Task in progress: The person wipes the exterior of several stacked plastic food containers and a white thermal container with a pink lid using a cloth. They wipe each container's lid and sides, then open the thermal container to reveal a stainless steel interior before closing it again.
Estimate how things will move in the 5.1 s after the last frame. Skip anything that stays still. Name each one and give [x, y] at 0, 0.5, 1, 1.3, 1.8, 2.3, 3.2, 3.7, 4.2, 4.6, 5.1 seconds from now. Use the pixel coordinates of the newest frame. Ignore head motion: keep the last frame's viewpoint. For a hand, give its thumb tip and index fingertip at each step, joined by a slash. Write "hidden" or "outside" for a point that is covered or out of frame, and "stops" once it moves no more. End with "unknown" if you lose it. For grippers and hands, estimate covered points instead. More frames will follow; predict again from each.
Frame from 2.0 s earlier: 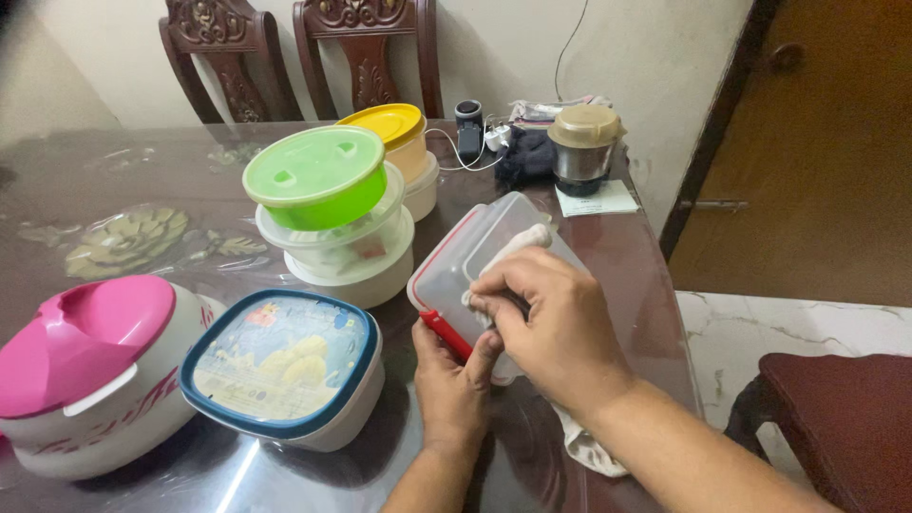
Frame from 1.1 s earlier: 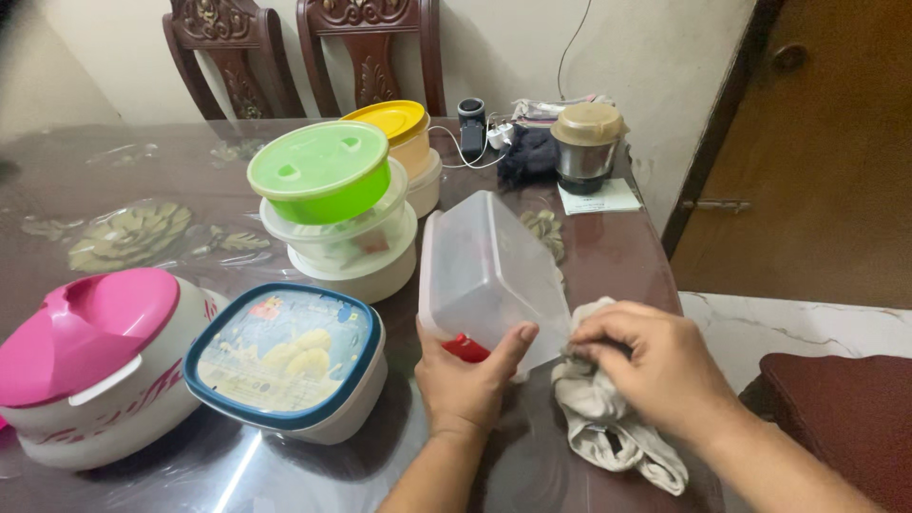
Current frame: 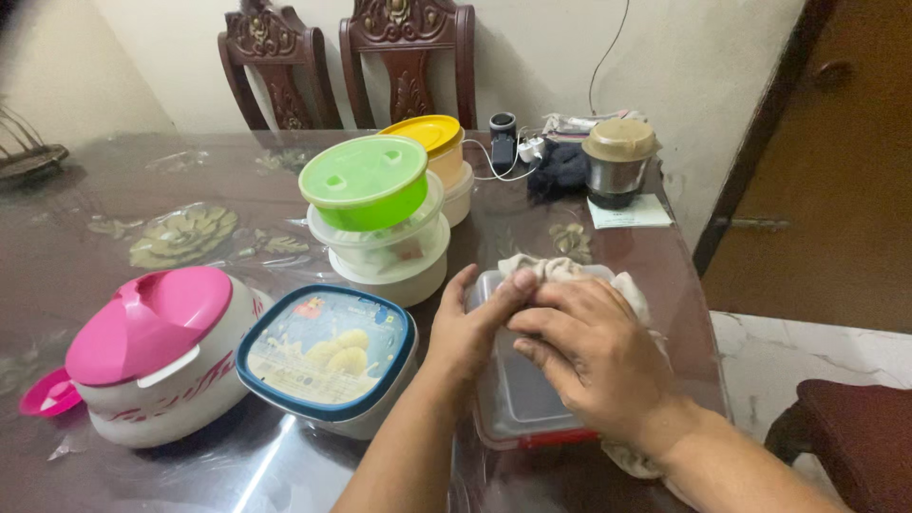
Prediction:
clear plastic container with red clips: [534, 373] [558, 319] [576, 322] [586, 320] [596, 308] [584, 301] [568, 296] stops
off-white cloth: [591, 282] [651, 401] [642, 393] [639, 407] [653, 379] [633, 369] [625, 403] [629, 402] [593, 377] [600, 383] [602, 391]
left hand: [520, 280]/[478, 270] [563, 295]/[485, 256] [564, 359]/[514, 284] [580, 369]/[528, 256] [599, 348]/[551, 254] [603, 351]/[542, 255] [590, 335]/[530, 253] [581, 332]/[528, 254] [577, 335]/[525, 255] [570, 339]/[526, 259] [578, 340]/[530, 257]
right hand: [520, 349]/[520, 323] [635, 280]/[651, 272] [648, 297]/[634, 275] [632, 326]/[617, 296] [693, 291]/[674, 278] [657, 303]/[661, 288] [605, 323]/[620, 310] [617, 306]/[636, 298] [593, 353]/[603, 341] [606, 341]/[616, 331] [606, 331]/[619, 321]

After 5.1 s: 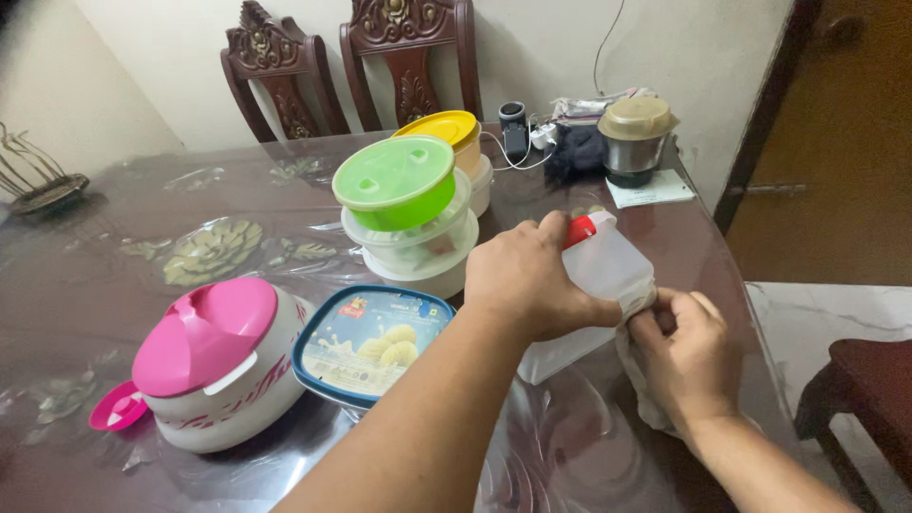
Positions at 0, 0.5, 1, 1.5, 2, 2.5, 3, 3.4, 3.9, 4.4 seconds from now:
clear plastic container with red clips: [598, 278] [590, 282] stops
off-white cloth: [637, 368] [618, 373] [622, 378] [623, 379] [621, 379] [636, 389] [661, 373] [639, 386] [629, 395] [621, 391]
left hand: [615, 319]/[558, 243] [594, 316]/[546, 251] [592, 319]/[543, 246] [595, 324]/[546, 249] [596, 327]/[548, 254] [589, 329]/[546, 248] [590, 331]/[553, 237] [591, 333]/[550, 230] [594, 325]/[550, 232] [594, 322]/[546, 243]
right hand: [637, 310]/[648, 300] [611, 344]/[623, 337] [612, 339]/[627, 333] [613, 342]/[629, 333] [612, 344]/[627, 331] [613, 331]/[626, 320] [636, 307]/[651, 294] [615, 335]/[630, 320] [608, 343]/[628, 331] [607, 337]/[619, 328]

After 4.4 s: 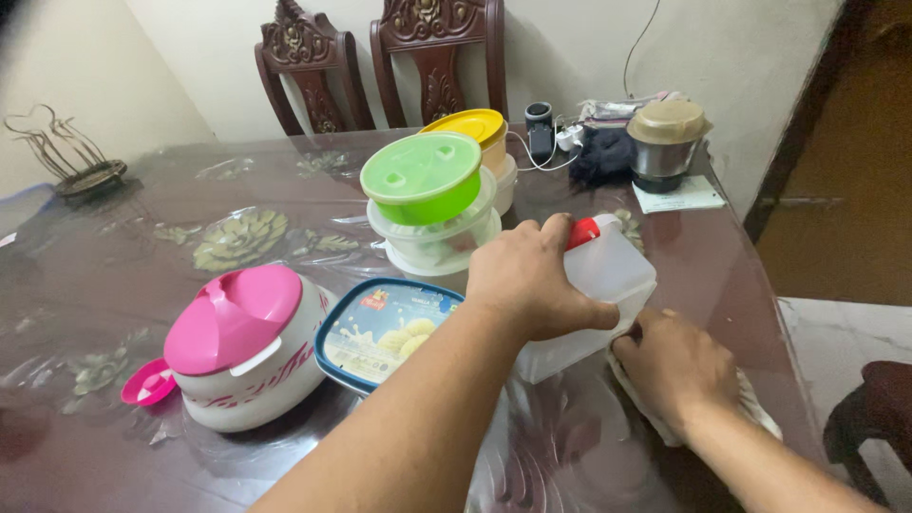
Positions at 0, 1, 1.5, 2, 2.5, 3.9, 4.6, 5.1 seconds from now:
off-white cloth: [636, 393] [698, 378] [680, 399] [655, 407] [661, 402] [649, 410] stops
right hand: [623, 338]/[635, 329] [670, 307]/[680, 302] [646, 343]/[658, 329] [632, 352]/[644, 347] [643, 333]/[657, 319] [626, 350]/[647, 345] [629, 346]/[645, 332] [629, 350]/[647, 346]

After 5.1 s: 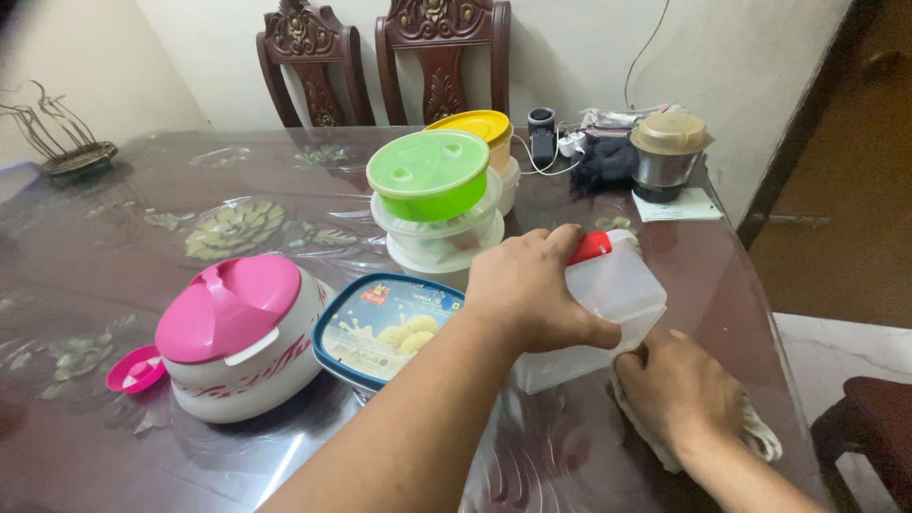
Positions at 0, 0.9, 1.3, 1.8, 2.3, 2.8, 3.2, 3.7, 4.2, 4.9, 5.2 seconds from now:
clear plastic container with red clips: [610, 299] [601, 307] [621, 305] [672, 295] [689, 301] [727, 341] [629, 353] [589, 366] [608, 339] [637, 288] [605, 265]
off-white cloth: [641, 422] [670, 412] [680, 415] [663, 406] [644, 416] [741, 326] [775, 244] [546, 294] [540, 324] [659, 425] [640, 392]
left hand: [610, 341]/[572, 236] [614, 343]/[575, 239] [612, 340]/[573, 237] [612, 334]/[571, 234] [605, 332]/[567, 239] [620, 388]/[617, 261] [597, 426]/[620, 359] [590, 415]/[498, 313] [580, 409]/[483, 310] [556, 339]/[548, 280] [501, 376]/[479, 301]
right hand: [628, 356]/[645, 353] [656, 345]/[673, 336] [658, 341]/[667, 329] [646, 335]/[657, 328] [622, 349]/[632, 340] [744, 252]/[721, 254] [828, 126]/[782, 151] [540, 313]/[543, 260] [551, 398]/[527, 368] [633, 382]/[612, 303] [614, 335]/[599, 273]

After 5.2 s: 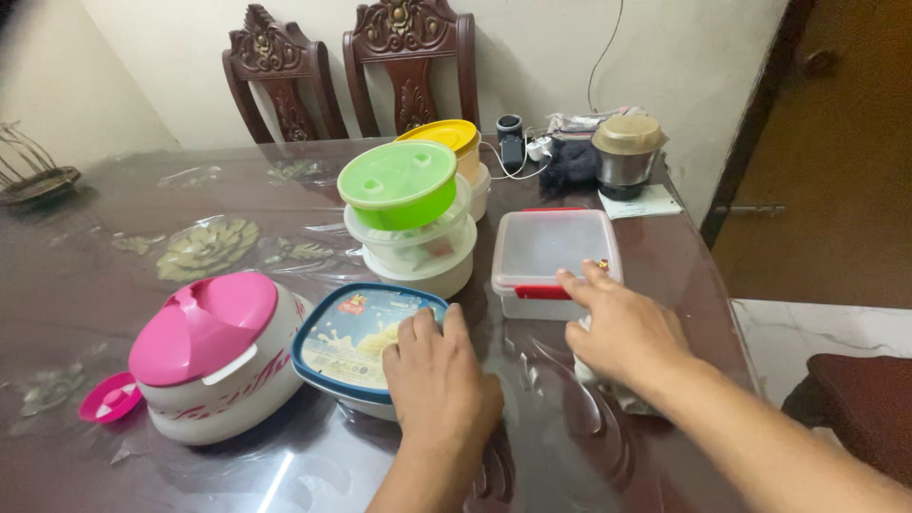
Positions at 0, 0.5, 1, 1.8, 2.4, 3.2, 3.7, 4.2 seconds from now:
clear plastic container with red clips: [553, 259] [551, 247] [551, 247] [519, 274] [519, 270] [539, 269] [521, 250] [517, 244]
off-white cloth: [606, 382] [606, 376] [658, 363] [582, 280] [581, 279] [605, 341] [585, 312] [577, 307]
ice cream tub with blue lid: [362, 345] [380, 364] [483, 296] [551, 195] [546, 188] [519, 182] stops
left hand: [473, 375]/[449, 303] [473, 375]/[476, 353] [594, 357]/[593, 343] [535, 317]/[499, 278] [552, 313]/[514, 280] [437, 282]/[436, 309] [417, 266]/[412, 268] [412, 259]/[402, 259]
right hand: [579, 329]/[563, 270] [552, 322]/[559, 337] [601, 281]/[586, 325] [596, 194]/[583, 213] [583, 190]/[567, 212] [572, 282]/[607, 254] [547, 261]/[579, 236] [539, 256]/[572, 232]

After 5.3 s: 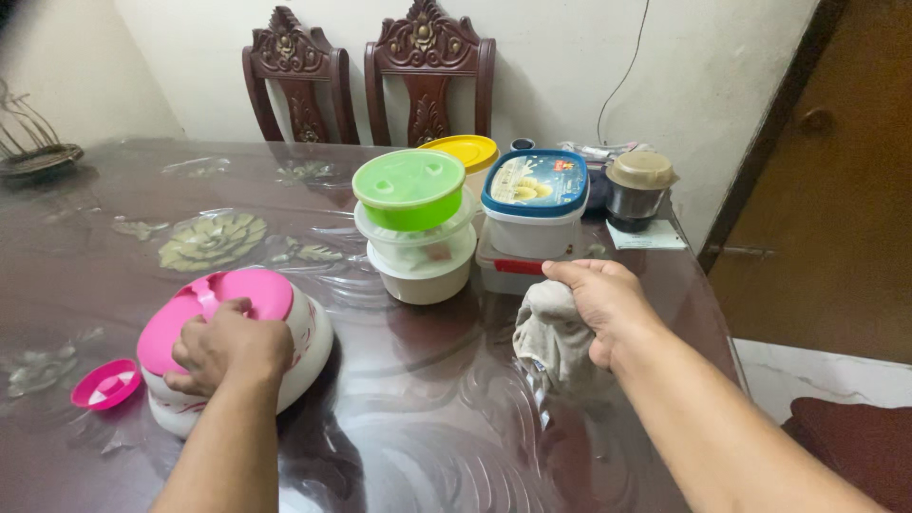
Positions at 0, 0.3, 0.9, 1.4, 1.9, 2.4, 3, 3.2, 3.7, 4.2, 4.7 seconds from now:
off-white cloth: [553, 335] [560, 343] [616, 235] [568, 316] [510, 336] [496, 329] [588, 340] [548, 387] [559, 364] [622, 343] [629, 366]
white thermal container with pink lid: [232, 346] [296, 378] [557, 395] [555, 392] [553, 400] [547, 395] [551, 395] [544, 394] [545, 393] [552, 389] [552, 387]
left hand: [278, 334]/[247, 301] [330, 335]/[309, 313] [543, 364]/[519, 316] [576, 414]/[442, 290] [555, 412]/[419, 291] [558, 400]/[426, 283] [521, 339]/[474, 307] [508, 334]/[472, 308] [518, 334]/[506, 310] [520, 338]/[504, 309] [534, 363]/[515, 317]
right hand: [548, 264]/[556, 272] [562, 265]/[562, 274] [649, 188]/[662, 167] [553, 306]/[546, 290] [520, 359]/[505, 343] [504, 395]/[489, 384] [577, 350]/[577, 327] [562, 439]/[545, 399] [566, 413]/[534, 348] [644, 368]/[618, 341] [672, 369]/[648, 341]

